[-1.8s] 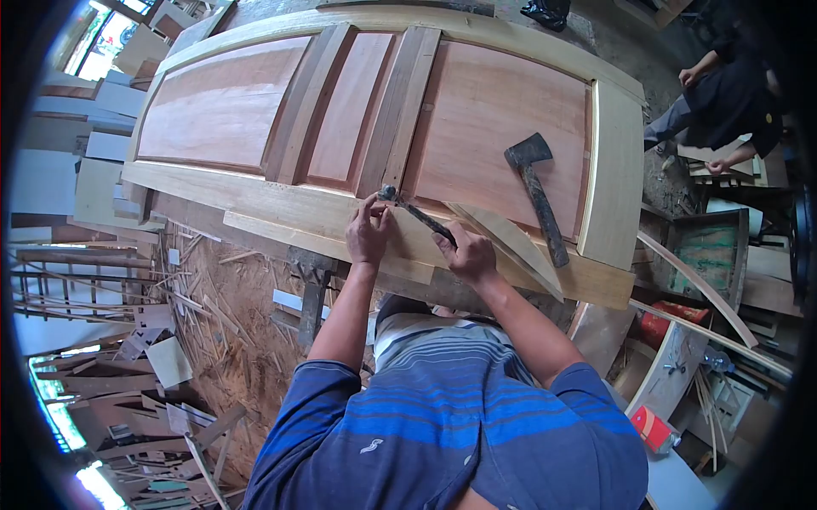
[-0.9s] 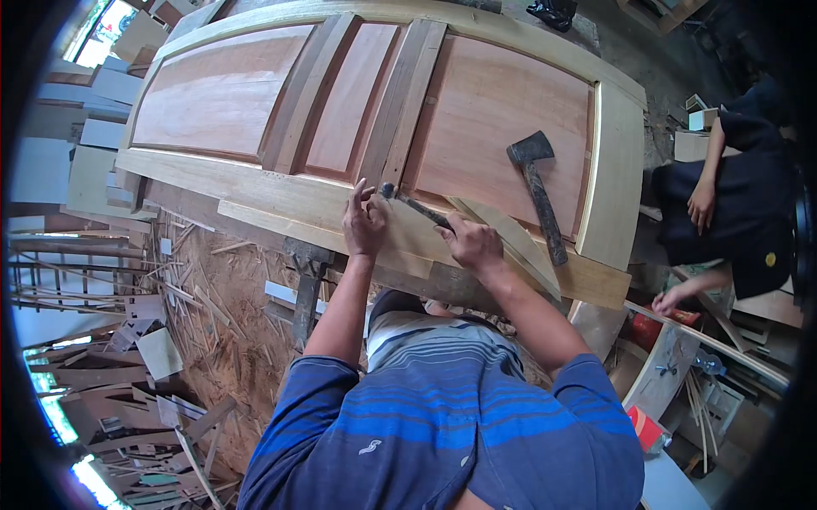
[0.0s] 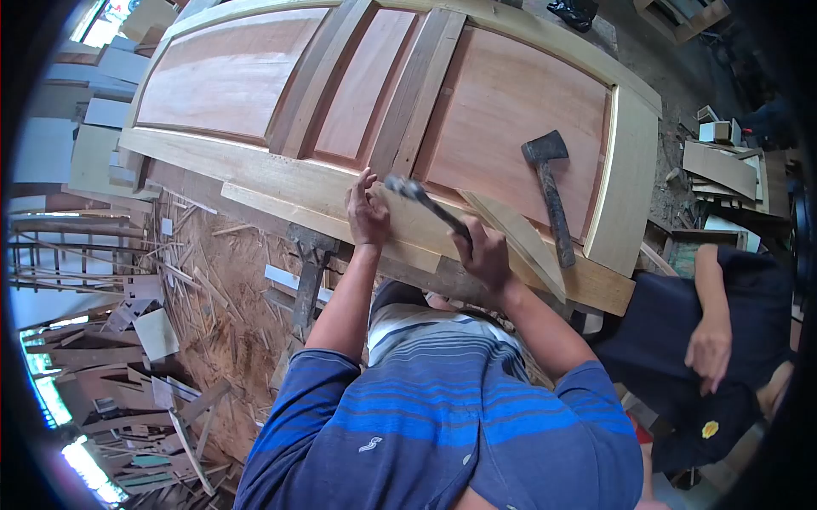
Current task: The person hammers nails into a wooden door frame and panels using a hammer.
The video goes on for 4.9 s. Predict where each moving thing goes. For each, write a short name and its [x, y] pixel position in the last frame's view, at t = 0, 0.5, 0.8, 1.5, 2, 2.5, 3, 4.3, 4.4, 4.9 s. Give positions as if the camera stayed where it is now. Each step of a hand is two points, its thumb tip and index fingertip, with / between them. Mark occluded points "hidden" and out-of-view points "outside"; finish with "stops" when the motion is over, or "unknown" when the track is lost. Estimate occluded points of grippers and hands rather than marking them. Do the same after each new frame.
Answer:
left hand: [370, 203]/[366, 168] [371, 203]/[367, 167] [370, 203]/[369, 167] [370, 203]/[367, 168] [373, 201]/[370, 169] [370, 198]/[368, 168] [371, 205]/[369, 170] [403, 189]/[353, 147] unknown
right hand: [447, 234]/[460, 225] [448, 232]/[460, 227] [452, 235]/[462, 229] [439, 229]/[451, 222] [439, 230]/[453, 226] [441, 231]/[453, 228] [441, 230]/[455, 225] [449, 221]/[459, 223] [448, 222]/[458, 225] [445, 238]/[446, 212]

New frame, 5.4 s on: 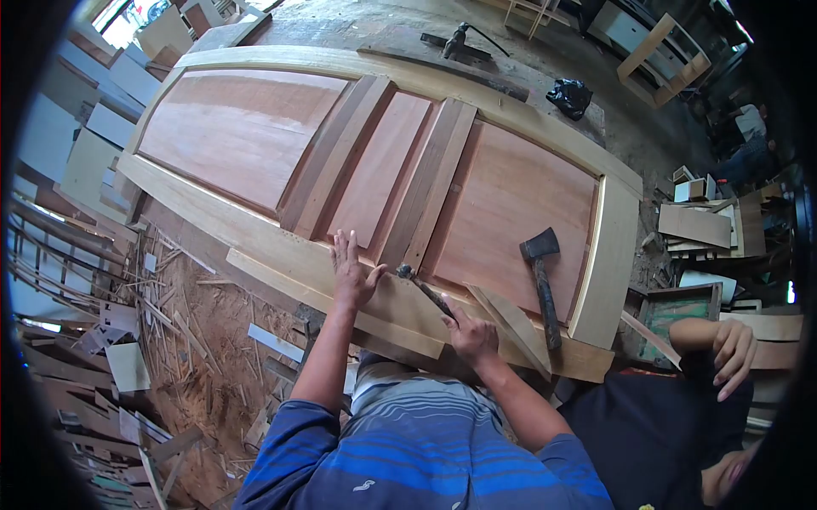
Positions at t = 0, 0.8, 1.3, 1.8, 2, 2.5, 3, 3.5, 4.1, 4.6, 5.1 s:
metal hammer with dark handle: [429, 293] [423, 299] [429, 297] [429, 297] [429, 297] [422, 298] [453, 305] [430, 301] [401, 289] [398, 290] [407, 288]
small metal nail: hidden hidden [503, 100] [448, 196] [428, 266] [386, 282] [370, 268] stops
left hand: [386, 266]/[350, 230] [387, 249]/[371, 224] [389, 246]/[376, 224] [388, 247]/[375, 224] [386, 254]/[377, 229] [387, 289]/[385, 280] [370, 271]/[367, 264] [373, 273]/[372, 266] [376, 277]/[369, 257] [378, 279]/[364, 254] [379, 277]/[363, 253]
right hand: [445, 320]/[445, 294] [448, 320]/[445, 300] [496, 101]/[505, 100] [448, 192]/[451, 198] [432, 261]/[435, 263] [427, 310]/[435, 298] [449, 326]/[450, 331] [428, 322]/[436, 318] [409, 312]/[412, 288] stops

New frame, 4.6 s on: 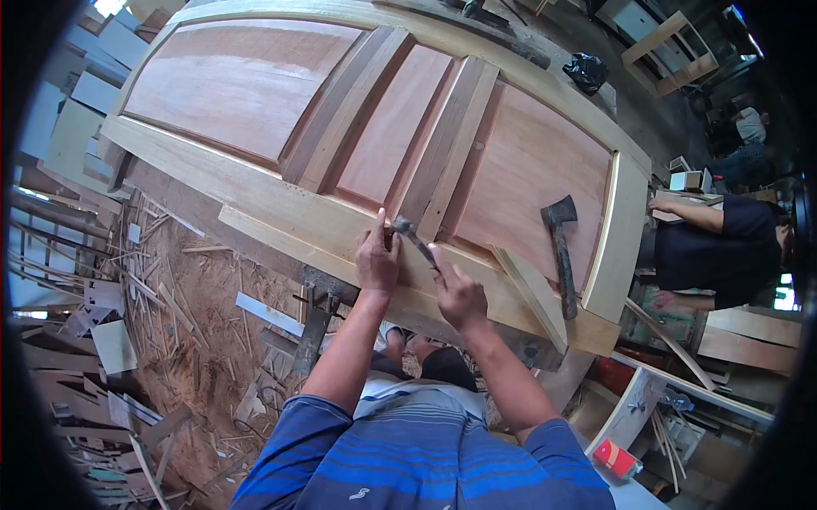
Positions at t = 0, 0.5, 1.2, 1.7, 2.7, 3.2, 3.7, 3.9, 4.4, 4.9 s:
metal hammer with dark handle: [423, 249] [442, 246] [464, 261] [464, 262] [441, 256] [463, 263] [471, 258] stops
small metal nail: [389, 228] [389, 227] [407, 232] [408, 231] [407, 234] [414, 234] hidden hidden hidden [423, 237]
left hand: [396, 238]/[381, 208] [397, 235]/[381, 207] [403, 237]/[405, 225] [407, 237]/[408, 224] [410, 240]/[408, 214] [407, 239]/[411, 226] [407, 239]/[409, 234] [406, 240]/[410, 236] [417, 241]/[418, 235] [419, 240]/[421, 233]
right hand: [438, 274]/[435, 246] [444, 269]/[451, 242] [463, 290]/[464, 276] [463, 290]/[466, 279] [454, 290]/[459, 267] [467, 291]/[473, 273] [472, 286]/[479, 272] stops

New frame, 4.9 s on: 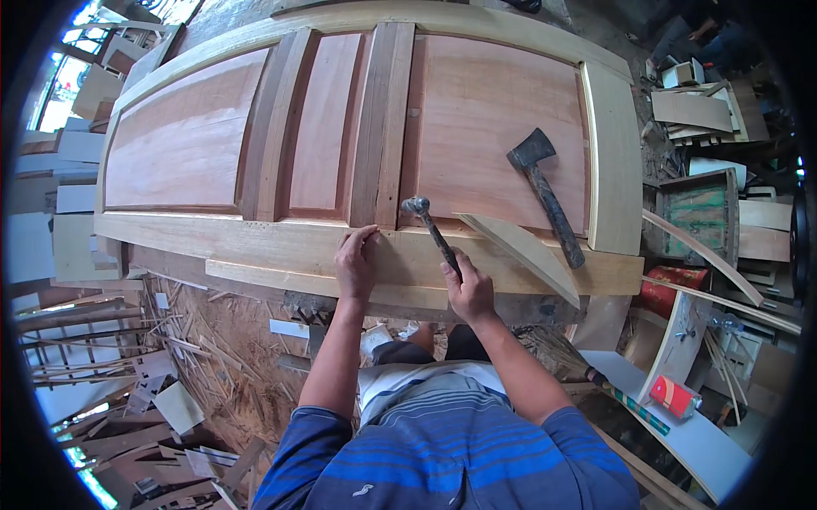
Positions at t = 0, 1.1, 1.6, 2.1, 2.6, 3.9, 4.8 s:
metal hammer with dark handle: [437, 236] [410, 258] [410, 255] [411, 252] [433, 247] [420, 254] [435, 263]
left hand: [375, 235]/[374, 228] [378, 240]/[365, 217] [378, 241]/[364, 215] [377, 241]/[364, 215] [376, 237]/[376, 227] [387, 238]/[380, 213] [386, 238]/[377, 211]
right hand: [444, 265]/[451, 248] [428, 286]/[430, 260] [426, 290]/[429, 266] [427, 282]/[432, 262] [443, 278]/[449, 262] [436, 284]/[440, 263] [436, 289]/[442, 269]

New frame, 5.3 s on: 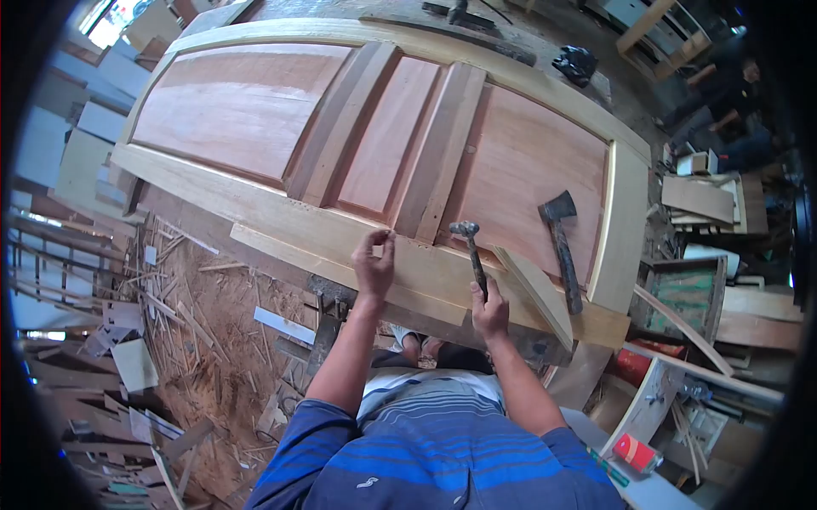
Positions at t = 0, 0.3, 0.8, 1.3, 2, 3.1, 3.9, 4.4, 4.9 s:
metal hammer with dark handle: [476, 259] [463, 260] [377, 200] [327, 198] [321, 193] [345, 203] [306, 192] [305, 195] [303, 200]
small metal nail: [392, 235] [307, 214] [304, 203] [303, 205] [305, 208] [284, 199] [284, 197] [285, 202] [284, 205]
left hand: [392, 236]/[389, 233] [307, 213]/[302, 210] [306, 207]/[300, 201] [309, 208]/[297, 195] [308, 209]/[291, 193] [284, 203]/[280, 198] [285, 202]/[279, 196] [288, 204]/[275, 193] [289, 205]/[272, 194]
right hand: [474, 285]/[480, 278] [466, 283]/[469, 277] [392, 220]/[391, 205] [350, 218]/[343, 193] [343, 217]/[337, 192] [358, 222]/[358, 204] [323, 209]/[319, 189] [321, 210]/[317, 190] [324, 214]/[318, 197]

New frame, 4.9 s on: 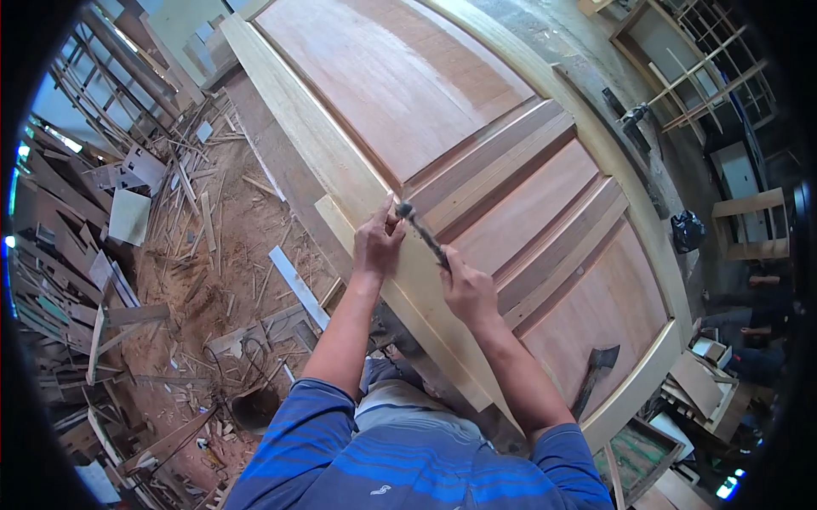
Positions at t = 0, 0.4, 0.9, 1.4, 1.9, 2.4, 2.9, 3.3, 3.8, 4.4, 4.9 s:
metal hammer with dark handle: [426, 237] [425, 236] [450, 238] [445, 243] [428, 232] [423, 229] [430, 235] [462, 240] [451, 241] [444, 238] [439, 239]
right hand: [440, 267]/[443, 243] [443, 264]/[447, 244] [453, 270]/[460, 251] [453, 274]/[458, 256] [442, 261]/[446, 240] [442, 259]/[446, 239] [443, 263]/[447, 247] [464, 270]/[469, 255] [456, 271]/[462, 255] [449, 268]/[456, 245] [451, 268]/[457, 255]

